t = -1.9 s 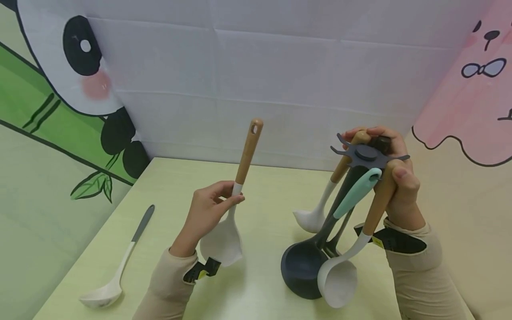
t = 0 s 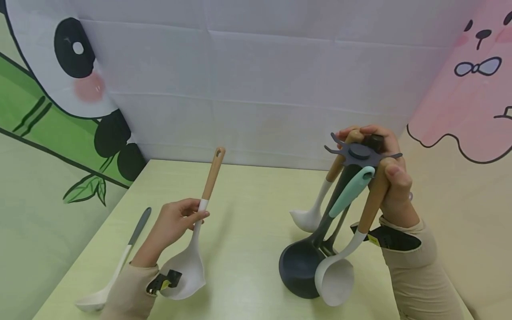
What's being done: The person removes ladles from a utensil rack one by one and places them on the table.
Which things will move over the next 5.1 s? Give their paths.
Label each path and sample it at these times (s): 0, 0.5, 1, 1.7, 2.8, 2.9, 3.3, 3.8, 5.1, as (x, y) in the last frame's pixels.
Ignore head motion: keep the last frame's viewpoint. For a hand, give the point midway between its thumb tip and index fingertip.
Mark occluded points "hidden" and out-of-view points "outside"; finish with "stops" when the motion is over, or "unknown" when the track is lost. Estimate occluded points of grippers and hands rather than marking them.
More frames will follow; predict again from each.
white ladle with wooden handle: (198, 221) (194, 230) (190, 236) (185, 242) (179, 248) (179, 248) (176, 250) (174, 253) (169, 257)
left hand: (201, 210) (198, 216) (193, 222) (188, 227) (183, 234) (182, 235) (179, 238) (177, 241) (171, 245)

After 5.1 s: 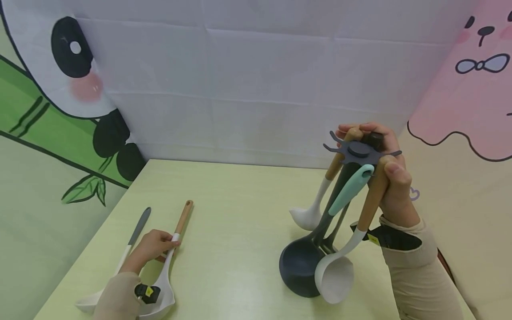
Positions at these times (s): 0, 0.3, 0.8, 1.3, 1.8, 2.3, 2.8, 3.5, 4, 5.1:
white ladle with wooden handle: (170, 257) (160, 261) (159, 261) (161, 260) (167, 258) stops
dark grey utensil rack: (328, 216) (310, 247) (314, 248) (319, 243) (334, 216) (344, 204) (338, 205) (330, 209) (327, 210) (336, 217)
left hand: (171, 245) (160, 251) (159, 251) (162, 251) (171, 246) (175, 242) (170, 241) (176, 217) (216, 195) (293, 206)
right hand: (361, 145) (354, 167) (377, 169) (375, 172) (375, 150) (383, 139) (378, 134) (373, 133) (374, 133) (388, 141)

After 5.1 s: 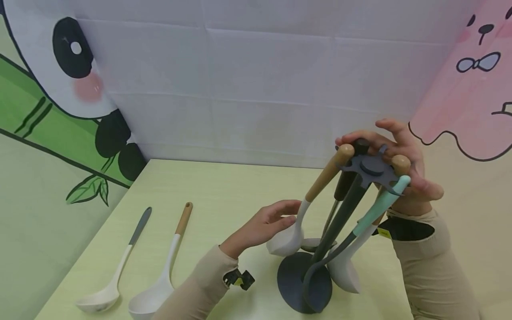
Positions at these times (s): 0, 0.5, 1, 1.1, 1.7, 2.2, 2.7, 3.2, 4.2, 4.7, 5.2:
white ladle with wooden handle: (306, 203) (311, 195) (313, 190) (313, 190) (307, 196) (300, 205) (298, 203) (299, 192) (292, 174) (277, 180) (263, 189)
dark grey utensil rack: (336, 227) (347, 210) (349, 201) (349, 201) (340, 212) (326, 236) (328, 237) (337, 223) (353, 192) (350, 192) (348, 192)
left hand: (293, 210) (305, 206) (308, 202) (307, 202) (301, 208) (293, 217) (291, 214) (292, 203) (286, 183) (273, 185) (260, 192)
right hand: (390, 152) (390, 137) (385, 129) (384, 130) (378, 141) (371, 160) (372, 162) (375, 154) (384, 126) (383, 124) (381, 123)

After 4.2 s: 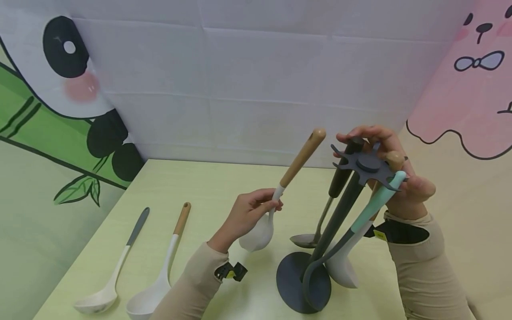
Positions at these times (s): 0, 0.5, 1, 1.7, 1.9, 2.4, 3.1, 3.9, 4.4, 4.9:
white ladle with wooden handle: (279, 191) (263, 196) (248, 204) (223, 214) (219, 218) (214, 223) (212, 230) (209, 240) (206, 247) (204, 249)
dark grey utensil rack: (334, 226) (330, 226) (327, 227) (320, 225) stops
left hand: (272, 200) (259, 201) (245, 207) (224, 215) (219, 217) (214, 220) (211, 225) (208, 234) (206, 238) (203, 240)
right hand: (373, 155) (372, 153) (369, 152) (363, 147) stops

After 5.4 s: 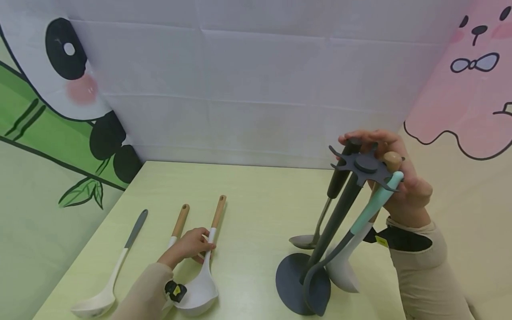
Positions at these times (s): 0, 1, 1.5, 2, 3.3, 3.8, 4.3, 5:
white ladle with wooden handle: (208, 252) (204, 255) (204, 255) (204, 255) (225, 230) stops
dark grey utensil rack: (333, 227) (331, 226) (330, 225) (331, 226) (341, 224) (341, 225) stops
left hand: (207, 243) (204, 246) (203, 245) (202, 244) (213, 212) (245, 195) (278, 192) (317, 198)
right hand: (375, 155) (382, 162) (376, 160) (377, 156) (383, 155) (384, 155) (384, 155) (394, 158)

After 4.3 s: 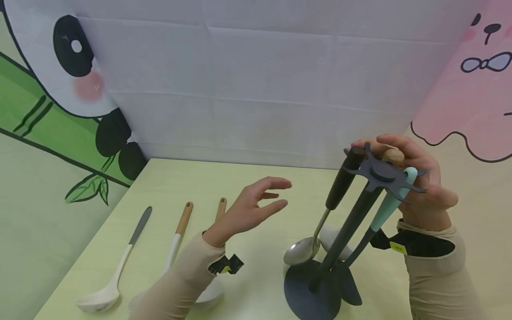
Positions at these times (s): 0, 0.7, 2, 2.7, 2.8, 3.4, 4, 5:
steel ladle with black handle: (328, 210) (329, 214) (339, 199) (337, 197) (336, 196) (330, 191) (324, 187) (289, 213)
dark grey utensil rack: (345, 235) (348, 237) (354, 222) (354, 223) (354, 223) (353, 222) (354, 222) (346, 237)
left hand: (282, 195) (321, 203) (334, 198) (332, 196) (331, 196) (326, 191) (319, 185) (294, 197)
right hand: (394, 162) (405, 166) (394, 159) (395, 158) (394, 158) (393, 156) (393, 156) (391, 168)

